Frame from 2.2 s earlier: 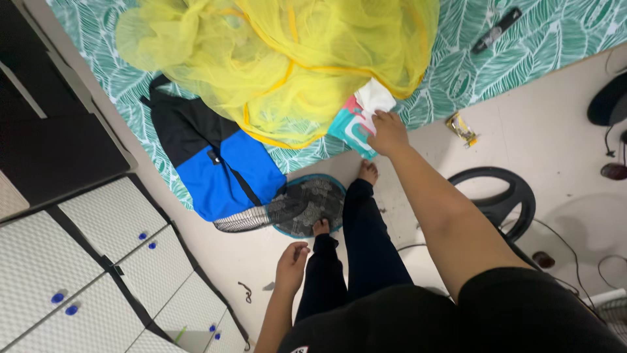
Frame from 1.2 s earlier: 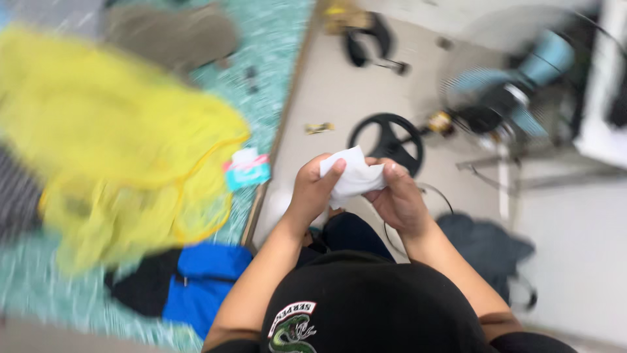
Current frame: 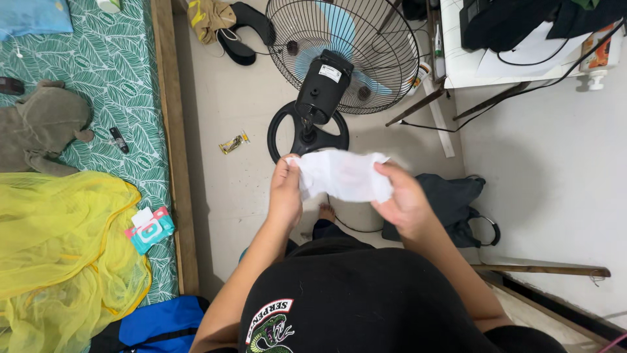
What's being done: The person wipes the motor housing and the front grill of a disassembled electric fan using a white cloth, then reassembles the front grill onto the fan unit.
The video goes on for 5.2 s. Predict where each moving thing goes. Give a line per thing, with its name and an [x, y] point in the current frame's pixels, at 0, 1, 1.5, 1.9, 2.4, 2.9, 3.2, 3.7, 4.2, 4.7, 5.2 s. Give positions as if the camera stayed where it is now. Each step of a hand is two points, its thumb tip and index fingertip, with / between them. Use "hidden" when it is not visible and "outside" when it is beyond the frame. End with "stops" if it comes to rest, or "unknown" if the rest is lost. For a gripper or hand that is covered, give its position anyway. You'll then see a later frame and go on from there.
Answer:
white cleaning wipe: [342, 176] [313, 60] [308, 62] [341, 74] [351, 95] [343, 81] [314, 51] [318, 58] [345, 84] [341, 85] [336, 86]
black stand fan with blue blades: [326, 83] [329, 77] [326, 77] [323, 79] [321, 79] [316, 71] [310, 68] [322, 67] stops
left hand: [293, 160]/[305, 160] [311, 120]/[323, 105] [314, 113]/[325, 106] [309, 121]/[327, 105] [304, 123]/[324, 103] [300, 115]/[320, 96] [299, 119]/[317, 99] [307, 118]/[328, 97] [309, 119]/[324, 96] [306, 123]/[321, 98] [308, 129]/[323, 104]
right hand: [376, 165]/[361, 157] [318, 76]/[316, 67] [304, 81]/[307, 65] [338, 83]/[340, 76] [341, 100]/[348, 101] [337, 84]/[340, 78] [318, 63]/[310, 53] [316, 74]/[318, 72] [346, 94]/[349, 77] [345, 89]/[337, 102] [330, 84]/[341, 77]

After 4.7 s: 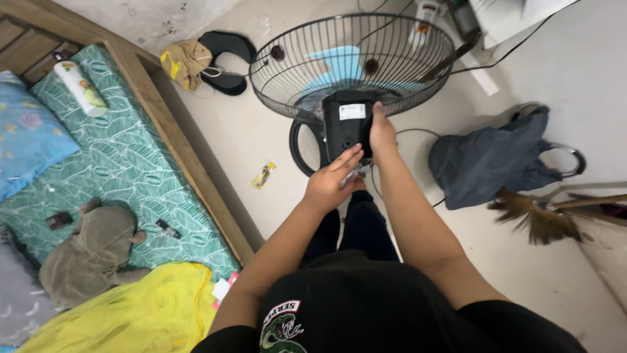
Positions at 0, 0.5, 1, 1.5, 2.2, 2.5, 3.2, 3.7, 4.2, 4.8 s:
white cleaning wipe: [376, 109] [371, 114] hidden hidden hidden [355, 173] [400, 135] [355, 104] [407, 148] [470, 202]
black stand fan with blue blades: [348, 116] [351, 115] [346, 111] [350, 116] [352, 119] [353, 106] [353, 106] [378, 87] [372, 92] [352, 95]
small white wipe piece: hidden hidden hidden hidden hidden hidden [334, 168] [325, 182] [328, 156] hidden
left hand: [353, 181]/[362, 152] [356, 183]/[365, 151] [344, 174]/[356, 145] [353, 181]/[364, 152] [355, 186]/[362, 154] [339, 167]/[347, 153] [344, 159]/[344, 153] [332, 174]/[332, 170] [338, 156]/[335, 146] [359, 115]/[345, 109]
right hand: [380, 106]/[372, 116] [363, 116]/[373, 100] [379, 109]/[359, 119] [381, 111]/[363, 114] [382, 134]/[354, 135] [375, 163]/[355, 163] [414, 135]/[412, 124] [356, 134]/[360, 123] [403, 179]/[393, 175] [487, 201]/[482, 192]

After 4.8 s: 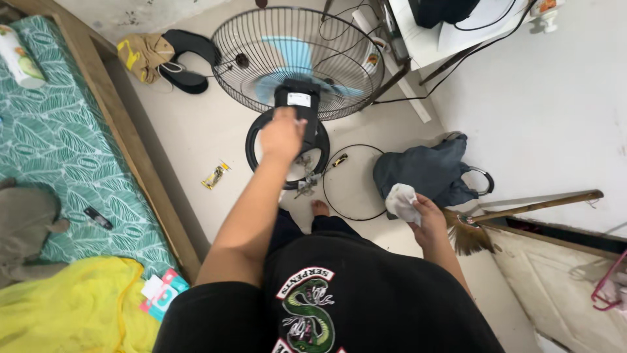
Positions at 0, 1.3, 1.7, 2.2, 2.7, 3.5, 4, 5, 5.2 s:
white cleaning wipe: [403, 203] [382, 215] [358, 172] hidden hidden [328, 175] [306, 94] [286, 74] [282, 70]
black stand fan with blue blades: [297, 103] [285, 112] [273, 125] [269, 133] [262, 102] [265, 98] [267, 82] [268, 66] [274, 68]
small white wipe piece: hidden [269, 133] [240, 134] [230, 123] [218, 95] [219, 43] [242, 21] [238, 14] [242, 12]
left hand: [304, 122]/[291, 116] [267, 143]/[260, 127] [239, 143]/[230, 129] [232, 130]/[219, 120] [246, 105]/[217, 80] [221, 65]/[221, 47] [243, 41]/[247, 31] [244, 34]/[243, 20] [247, 33]/[247, 24]
right hand: [415, 201]/[412, 194] [392, 211]/[388, 204] [339, 173]/[355, 174] [276, 228]/[280, 227] [223, 172]/[238, 174] [332, 177]/[325, 161] [311, 106]/[309, 88] [237, 126]/[250, 96] [241, 99]/[276, 74]

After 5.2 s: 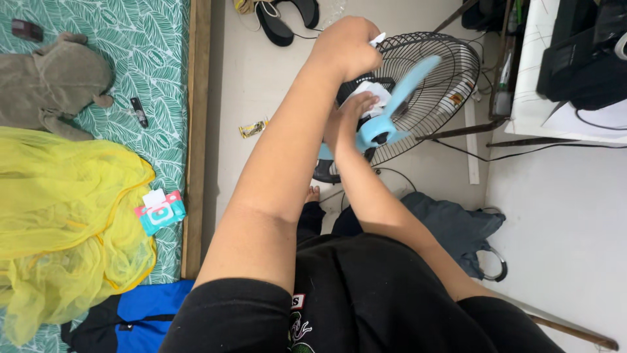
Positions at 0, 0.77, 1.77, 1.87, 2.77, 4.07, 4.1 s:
white cleaning wipe: [370, 96] [353, 93] [346, 132] hidden hidden hidden hidden
left hand: [370, 62]/[374, 51] [378, 62]/[382, 49] [379, 63]/[380, 46] [376, 65]/[379, 51] [380, 61]/[373, 52] [364, 61]/[359, 49] [364, 61]/[359, 50]
right hand: [317, 103]/[362, 95] [300, 116]/[343, 93] [316, 135]/[342, 125] [328, 131]/[338, 124] [324, 143]/[330, 143] [318, 177]/[333, 157] [322, 178]/[338, 158]

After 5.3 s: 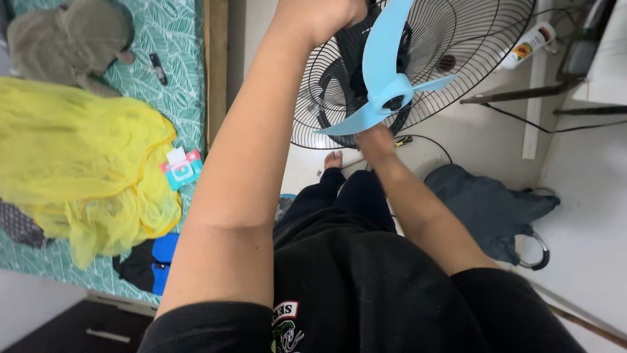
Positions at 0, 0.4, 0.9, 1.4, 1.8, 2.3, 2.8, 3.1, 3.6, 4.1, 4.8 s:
white cleaning wipe: hidden [428, 80] [444, 52] [464, 14] [407, 26] [398, 20] [374, 40] [392, 24] [389, 10] outside outside
black stand fan with blue blades: [377, 67] [385, 44] [386, 41] [392, 36] [391, 35] [376, 47] [379, 45] [376, 48] [377, 47] [378, 42] [380, 42]
left hand: [352, 16]/[338, 21] [346, 11]/[335, 7] [344, 10]/[330, 11] [354, 7]/outside [351, 7]/outside [358, 6]/outside [362, 1]/outside [357, 7]/outside [354, 7]/outside [356, 5]/outside [353, 5]/outside
right hand: [360, 136]/[364, 132] [441, 84]/[441, 80] [388, 120]/[386, 117] [474, 24]/[476, 8] [409, 29]/[407, 23] [398, 38]/[398, 35] [377, 54]/[383, 45] [391, 38]/[397, 34] [392, 17]/[404, 16] outside [401, 8]/outside

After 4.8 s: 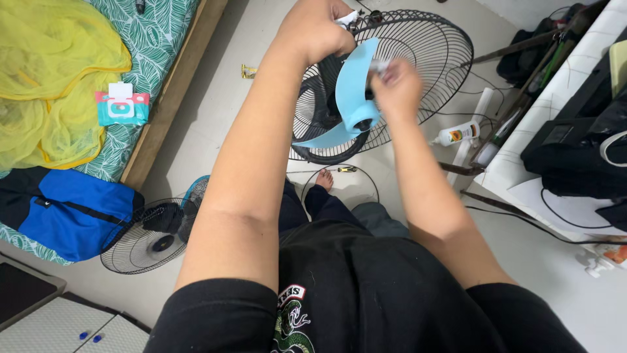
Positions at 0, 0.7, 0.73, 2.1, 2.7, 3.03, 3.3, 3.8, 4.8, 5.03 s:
white cleaning wipe: [380, 68] hidden hidden [362, 115] [331, 164] [395, 99] [357, 100] [362, 101] [370, 103] [404, 98]
black stand fan with blue blades: [353, 90] [347, 102] [346, 102] [338, 112] [341, 112] [342, 112] [340, 113] [344, 116] [342, 121] [340, 120]
small white wipe piece: [347, 19] [268, 99] [268, 97] [262, 95] stops
left hand: [344, 51]/[344, 38] [286, 100]/[277, 82] [287, 101]/[278, 83] [281, 95]/[274, 93] [283, 97]/[275, 96] stops
right hand: [377, 75]/[383, 70] [371, 99]/[371, 92] [371, 97]/[372, 90] [339, 136]/[354, 126] [344, 170]/[339, 170] [393, 110]/[392, 101] [365, 109]/[355, 106] [365, 112]/[357, 106] [369, 118]/[366, 105] [407, 104]/[407, 89]

